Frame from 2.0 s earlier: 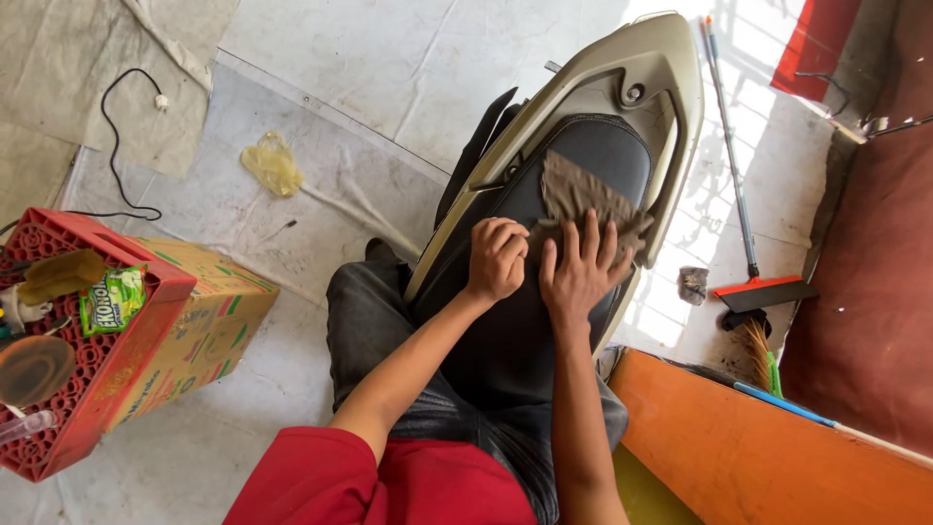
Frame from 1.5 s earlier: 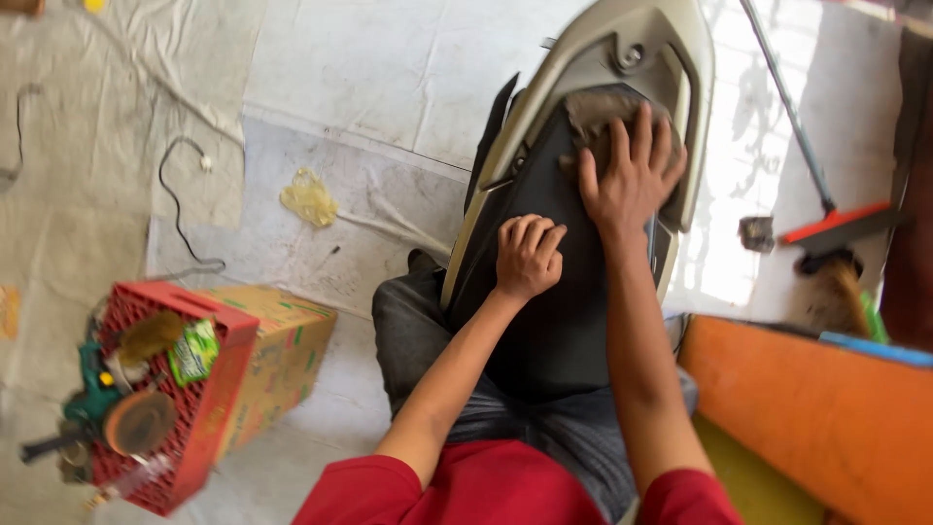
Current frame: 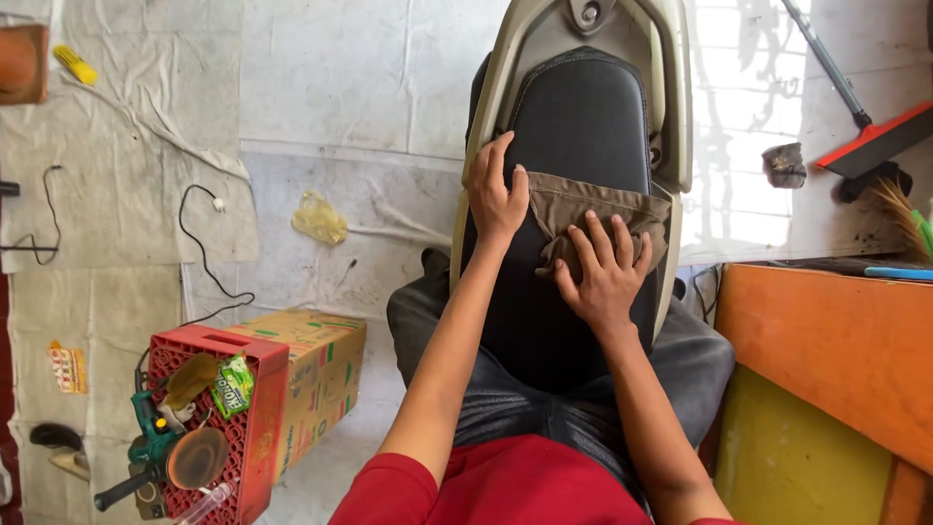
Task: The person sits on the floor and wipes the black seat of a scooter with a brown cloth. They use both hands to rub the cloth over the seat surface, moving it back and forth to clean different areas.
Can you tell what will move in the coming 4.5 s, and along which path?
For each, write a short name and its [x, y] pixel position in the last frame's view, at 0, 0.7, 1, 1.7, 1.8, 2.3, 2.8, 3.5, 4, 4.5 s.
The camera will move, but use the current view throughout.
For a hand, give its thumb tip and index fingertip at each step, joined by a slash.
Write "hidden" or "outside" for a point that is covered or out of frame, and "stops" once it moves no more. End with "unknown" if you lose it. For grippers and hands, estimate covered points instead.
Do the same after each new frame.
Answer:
brown cloth: [595, 222] [594, 163] [604, 212] [590, 179] [594, 214] [589, 102] [585, 222] [575, 193] [591, 102] [586, 211]
left hand: [516, 165]/[508, 133] [523, 160]/[509, 131] [520, 164]/[513, 132] [519, 165]/[513, 135] [517, 166]/[512, 138] [512, 163]/[508, 136] [506, 166]/[500, 144] [496, 160]/[494, 142] [492, 163]/[492, 142] [495, 172]/[491, 158]
right hand: [560, 260]/[573, 229] [557, 204]/[573, 167] [570, 242]/[588, 211] [556, 220]/[575, 185] [554, 247]/[570, 214] [553, 143]/[571, 109] [545, 260]/[558, 226] [536, 232]/[550, 196] [550, 135]/[571, 100] [547, 252]/[565, 219]

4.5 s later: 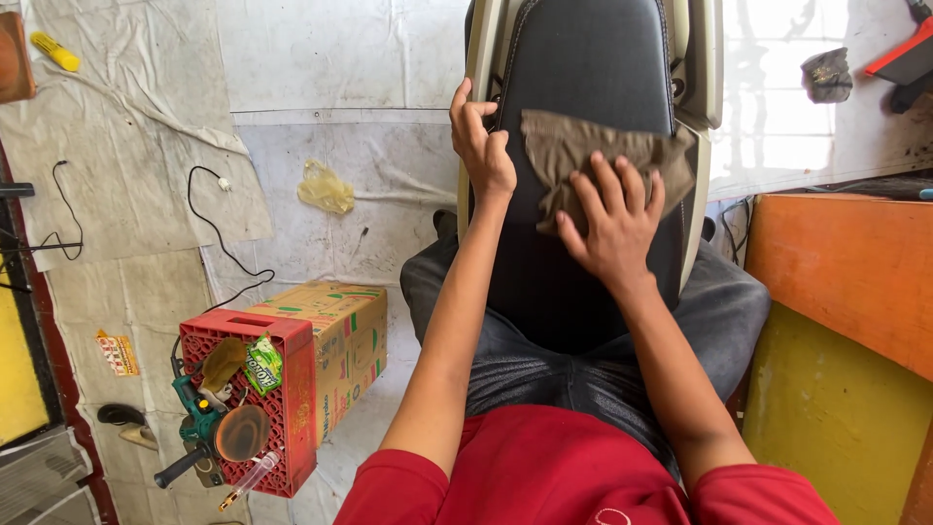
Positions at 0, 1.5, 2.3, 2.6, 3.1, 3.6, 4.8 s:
brown cloth: [601, 163] [585, 45] [578, 38] [581, 99] [590, 123] [592, 135] [584, 177]
left hand: [499, 130]/[493, 116] [494, 112]/[489, 119] [490, 112]/[489, 116] [492, 118]/[491, 119] stops
right hand: [561, 213]/[578, 175] [543, 93]/[556, 50] [529, 87]/[545, 39] [536, 152]/[550, 107] [549, 158]/[567, 121] [550, 188]/[568, 150] [542, 215]/[556, 179]

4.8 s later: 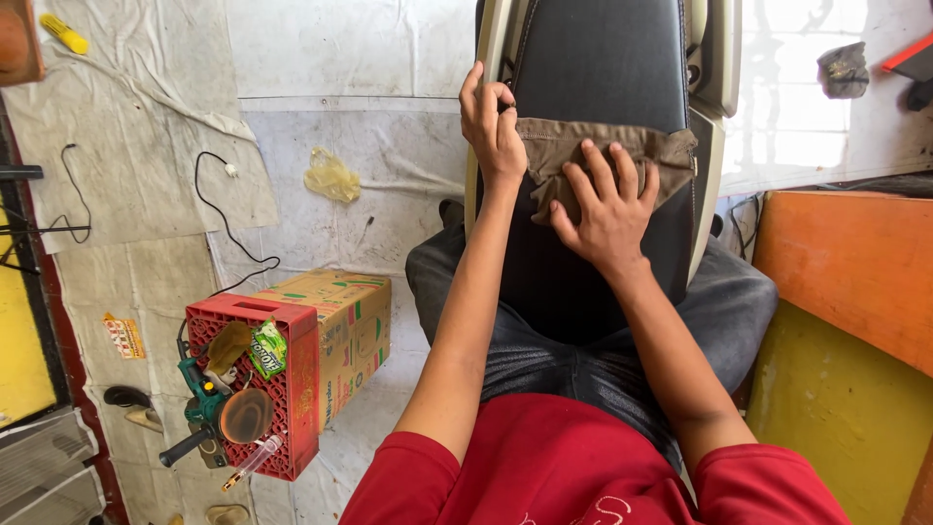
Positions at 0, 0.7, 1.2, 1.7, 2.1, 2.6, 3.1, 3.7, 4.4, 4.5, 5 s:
brown cloth: [601, 163] [610, 173] [599, 41] [609, 179] [595, 50] [609, 173] [594, 56] [604, 170] [606, 149] [618, 177] [593, 49]
left hand: [506, 107]/[509, 105] [506, 105]/[511, 107] [502, 107]/[509, 103] [505, 109]/[512, 108] [502, 111]/[507, 109] [514, 109]/[513, 111] [523, 107]/[507, 112] [527, 112]/[510, 115] [530, 112]/[509, 100] [529, 114]/[509, 100] [523, 109]/[493, 83]
right hand: [556, 201]/[572, 165] [565, 218]/[581, 183] [553, 90]/[571, 49] [563, 225]/[578, 188] [548, 96]/[565, 51] [563, 226]/[576, 187] [540, 106]/[558, 57] [561, 210]/[575, 169] [562, 204]/[574, 161] [565, 219]/[575, 179] [540, 107]/[552, 57]

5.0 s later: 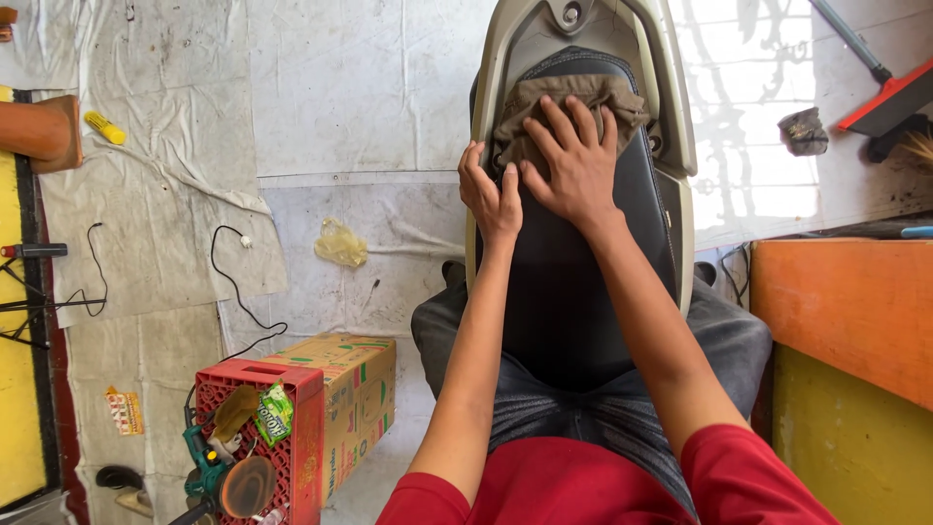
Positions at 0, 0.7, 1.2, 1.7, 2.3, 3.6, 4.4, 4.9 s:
brown cloth: [567, 117] [568, 126] [589, 221] [567, 122] [577, 200] [571, 136] [560, 133] [578, 200]
left hand: [510, 168]/[482, 147] [512, 166]/[483, 144] [512, 168]/[485, 147] [509, 166]/[482, 147] [517, 177]/[484, 149] [514, 165]/[484, 151] [516, 172]/[481, 155] [522, 184]/[488, 163]
right hand: [525, 166]/[532, 124] [523, 165]/[531, 126] [552, 268]/[555, 230] [526, 167]/[531, 123] [544, 242]/[549, 202] [537, 191]/[542, 148] [538, 177]/[551, 139] [561, 246]/[566, 216]

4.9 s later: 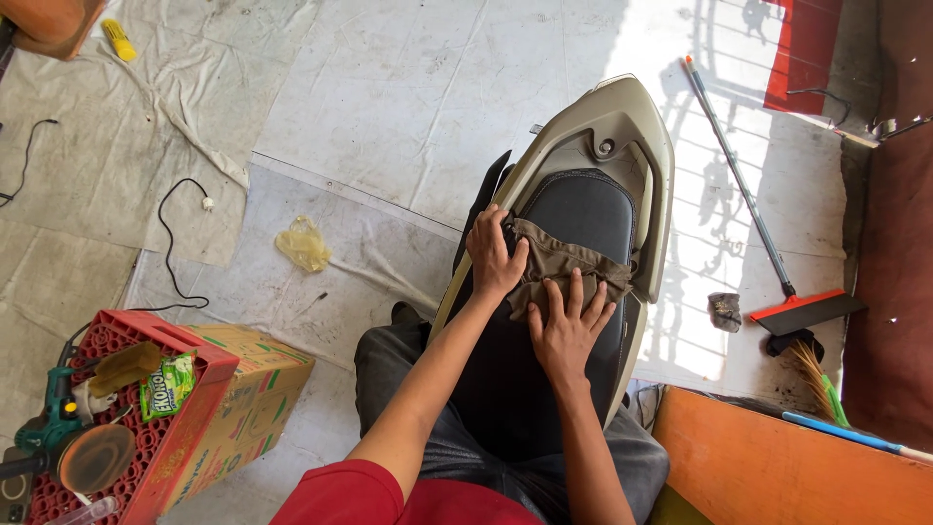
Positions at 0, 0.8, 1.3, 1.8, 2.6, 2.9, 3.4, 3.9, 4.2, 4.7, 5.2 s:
brown cloth: [564, 273] [563, 269] [565, 254] [572, 230] [583, 210] [581, 231] [581, 237] [573, 272] [590, 247] [574, 278] [599, 204]
right hand: [534, 306]/[549, 282] [530, 308]/[548, 279] [532, 298]/[552, 268] [542, 258]/[564, 228] [546, 241]/[570, 213] [541, 273]/[563, 246] [544, 266]/[566, 238] [536, 312]/[555, 286] [544, 280]/[564, 252] [537, 318]/[557, 292] [557, 238]/[580, 210]

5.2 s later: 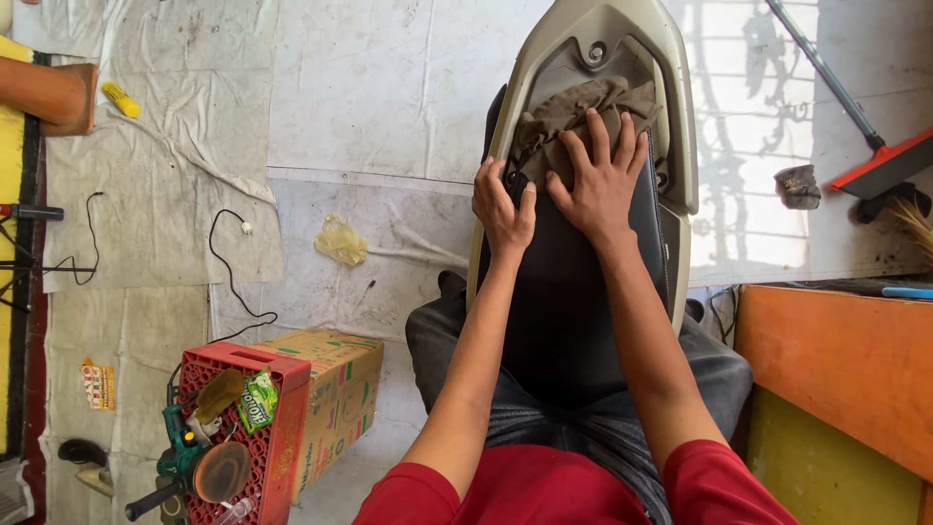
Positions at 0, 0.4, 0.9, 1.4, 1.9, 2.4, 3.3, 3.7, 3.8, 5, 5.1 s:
brown cloth: [586, 122] [586, 213] [591, 135] [586, 215] [590, 168] [590, 161] [583, 144] [583, 235] [582, 243] [585, 145] [584, 127]
right hand: [552, 175]/[567, 136] [558, 269]/[572, 235] [555, 193]/[570, 154] [553, 259]/[569, 227] [554, 227]/[570, 197] [556, 211]/[572, 181] [553, 198]/[562, 161] [550, 287]/[561, 254] [550, 295]/[560, 261] [547, 198]/[563, 162] [548, 183]/[560, 146]

